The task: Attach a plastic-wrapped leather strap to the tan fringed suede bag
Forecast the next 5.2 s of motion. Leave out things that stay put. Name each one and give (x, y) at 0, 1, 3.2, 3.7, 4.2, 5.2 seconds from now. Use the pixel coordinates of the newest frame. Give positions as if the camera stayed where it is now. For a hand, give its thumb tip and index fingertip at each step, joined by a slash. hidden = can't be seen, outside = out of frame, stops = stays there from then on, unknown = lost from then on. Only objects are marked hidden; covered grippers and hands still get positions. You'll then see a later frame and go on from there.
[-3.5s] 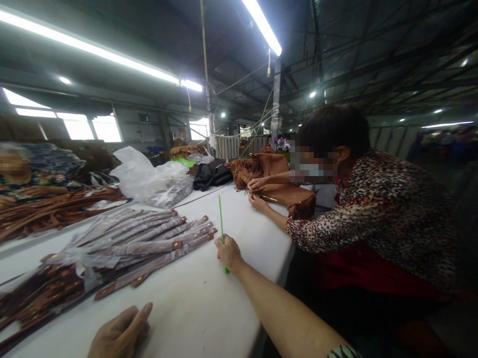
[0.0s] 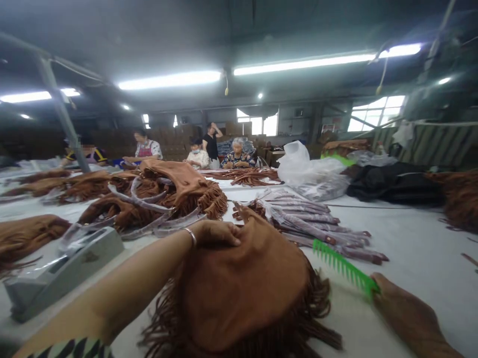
tan fringed suede bag: (243, 288) (261, 271) (239, 306) stops
plastic-wrapped leather strap: hidden hidden hidden hidden (306, 215) (227, 268)
left hand: (243, 247)/(247, 250) (266, 276)/(266, 278) (263, 260)/(265, 260) (264, 248)/(264, 253) (261, 244)/(261, 252) (227, 212)/(228, 219)

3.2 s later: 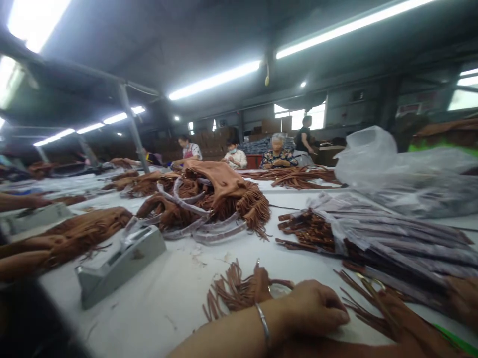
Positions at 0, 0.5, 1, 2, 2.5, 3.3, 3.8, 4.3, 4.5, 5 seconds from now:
plastic-wrapped leather strap: hidden hidden outside (290, 331) (297, 341) outside (294, 357) outside outside outside
left hand: (346, 320)/(348, 317) (350, 303)/(346, 306) (348, 295)/(343, 305) (284, 232)/(284, 242) unknown

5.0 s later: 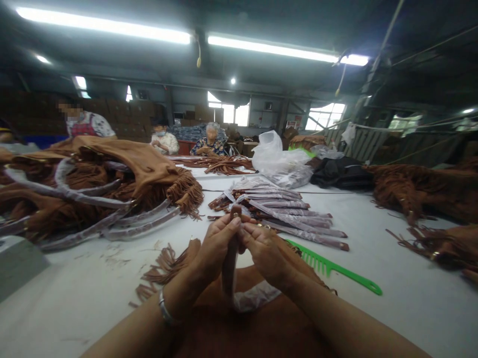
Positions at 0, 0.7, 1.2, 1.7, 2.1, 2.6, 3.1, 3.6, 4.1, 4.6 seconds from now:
tan fringed suede bag: (250, 330) (258, 334) (242, 293) (290, 329) (280, 322) (266, 324) (269, 296) (268, 298) (274, 301) (278, 301)
plastic-wrapped leather strap: (229, 283) (128, 304) (38, 267) (174, 282) (172, 298) (171, 301) (170, 308) (169, 311) (170, 312) (164, 293)
left hand: (245, 219)/(249, 223) (160, 194)/(160, 201) (130, 182)/(114, 189) (188, 235)/(192, 240) (187, 238)/(189, 243) (194, 237)/(196, 245) (203, 238)/(203, 247) (206, 246)/(199, 257) (208, 248)/(202, 258) (213, 251)/(208, 256)
right hand: (240, 226)/(240, 242) (250, 285)/(253, 269) (249, 259)/(265, 261) (243, 245)/(246, 245) (196, 274)/(203, 267) (207, 264)/(208, 259) (210, 261)/(212, 256) (211, 261)/(213, 254) (210, 269)/(214, 260) (215, 279)/(213, 267)

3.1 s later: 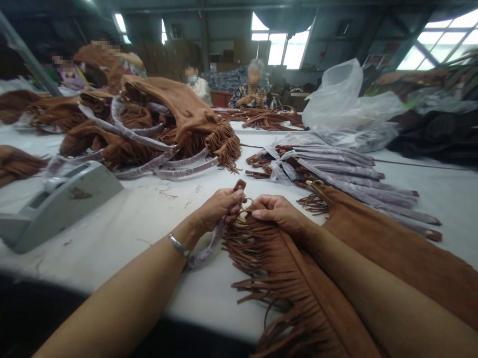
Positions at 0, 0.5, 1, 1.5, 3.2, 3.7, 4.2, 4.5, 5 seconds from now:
tan fringed suede bag: (351, 278) (352, 283) (364, 289) (400, 302) outside outside outside (406, 262) (364, 284)
plastic-wrapped leather strap: (211, 246) (211, 248) (212, 249) (207, 233) hidden (300, 189) (257, 196) (212, 242) (198, 249)
left hand: (245, 190)/(243, 200) (248, 199)/(239, 208) (250, 201)/(242, 210) (258, 206)/(250, 209) unknown
right hand: (253, 215)/(253, 210) (254, 215)/(255, 209) (252, 223)/(256, 214) (260, 234)/(255, 222) (285, 237)/(287, 227) (293, 225)/(291, 217) unknown

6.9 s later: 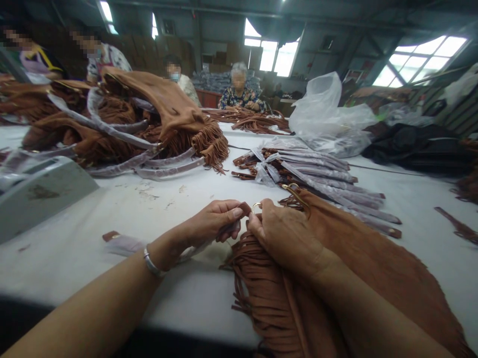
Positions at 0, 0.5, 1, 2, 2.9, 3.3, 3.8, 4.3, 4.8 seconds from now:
plastic-wrapped leather strap: (181, 256) (178, 253) (182, 249) (168, 217) (171, 229) (160, 234) (154, 239) (144, 240) (135, 241)
left hand: (243, 210)/(247, 220) (242, 214)/(247, 219) (236, 217)/(246, 218) (236, 215)/(241, 212) (235, 216)/(237, 220) (235, 220)/(238, 225) (237, 226)/(237, 226) (231, 226)/(232, 226) (227, 230)/(229, 231)
right hand: (256, 214)/(264, 213) (258, 212)/(262, 209) (259, 212)/(262, 208) (258, 213)/(260, 209) (252, 218)/(252, 211) (249, 221)/(249, 213) (249, 227)/(247, 222) (241, 236)/(241, 226) (239, 239)/(247, 237)

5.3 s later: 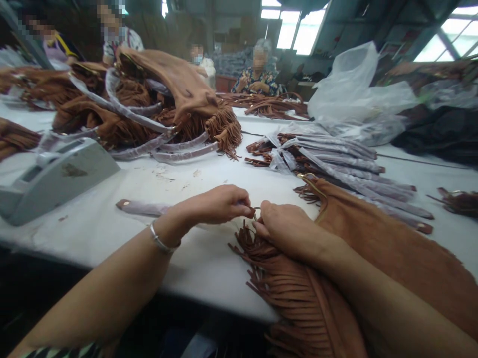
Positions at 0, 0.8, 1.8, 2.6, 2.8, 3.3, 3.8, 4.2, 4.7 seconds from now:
tan fringed suede bag: (358, 273) (357, 278) (341, 248) (357, 268) (365, 277) (365, 277) (365, 277) (365, 277) (324, 277)
plastic-wrapped leather strap: (166, 211) (194, 189) (220, 177) (240, 151) (258, 146) (273, 187) (267, 177) (231, 183) (212, 193)
left hand: (249, 214)/(248, 213) (238, 205)/(239, 206) (201, 155)/(217, 161) (252, 131)/(257, 145) (262, 150)/(259, 163) (273, 183)/(260, 200) (294, 170)/(288, 166) (292, 171)/(290, 175) (271, 176)/(272, 175)
right hand: (256, 222)/(265, 218) (256, 231)/(265, 231) (259, 234)/(256, 229) (263, 206)/(263, 211) (325, 154)/(293, 169) (325, 167)/(307, 162) (327, 158)/(316, 163) (297, 181)/(295, 179) (308, 179)/(311, 186)

